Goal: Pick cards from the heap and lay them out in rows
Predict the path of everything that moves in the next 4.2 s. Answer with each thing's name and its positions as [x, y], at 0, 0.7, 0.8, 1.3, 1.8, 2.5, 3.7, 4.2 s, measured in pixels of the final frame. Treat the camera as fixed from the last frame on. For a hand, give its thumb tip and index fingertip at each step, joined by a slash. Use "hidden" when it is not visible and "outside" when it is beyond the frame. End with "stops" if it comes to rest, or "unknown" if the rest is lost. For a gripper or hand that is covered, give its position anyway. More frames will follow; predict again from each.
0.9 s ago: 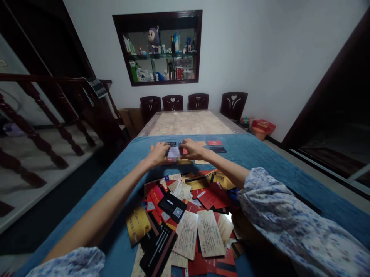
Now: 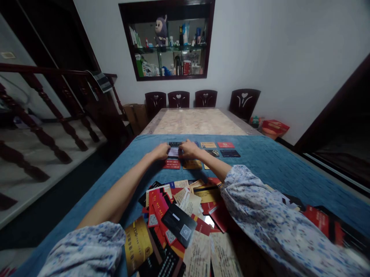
left hand: [165, 156]/[170, 154] [164, 157]/[168, 156] [164, 158]/[168, 157] [165, 157]/[168, 155] [165, 156]/[168, 154] [166, 156]/[170, 149] [262, 192]/[261, 186] [329, 240]/[310, 223]
right hand: [180, 158]/[181, 154] [180, 157]/[180, 154] [180, 158]/[180, 154] [180, 157]/[179, 154] [191, 151]/[189, 147] [225, 155]/[221, 154] [292, 190]/[284, 189] [325, 207]/[307, 199]

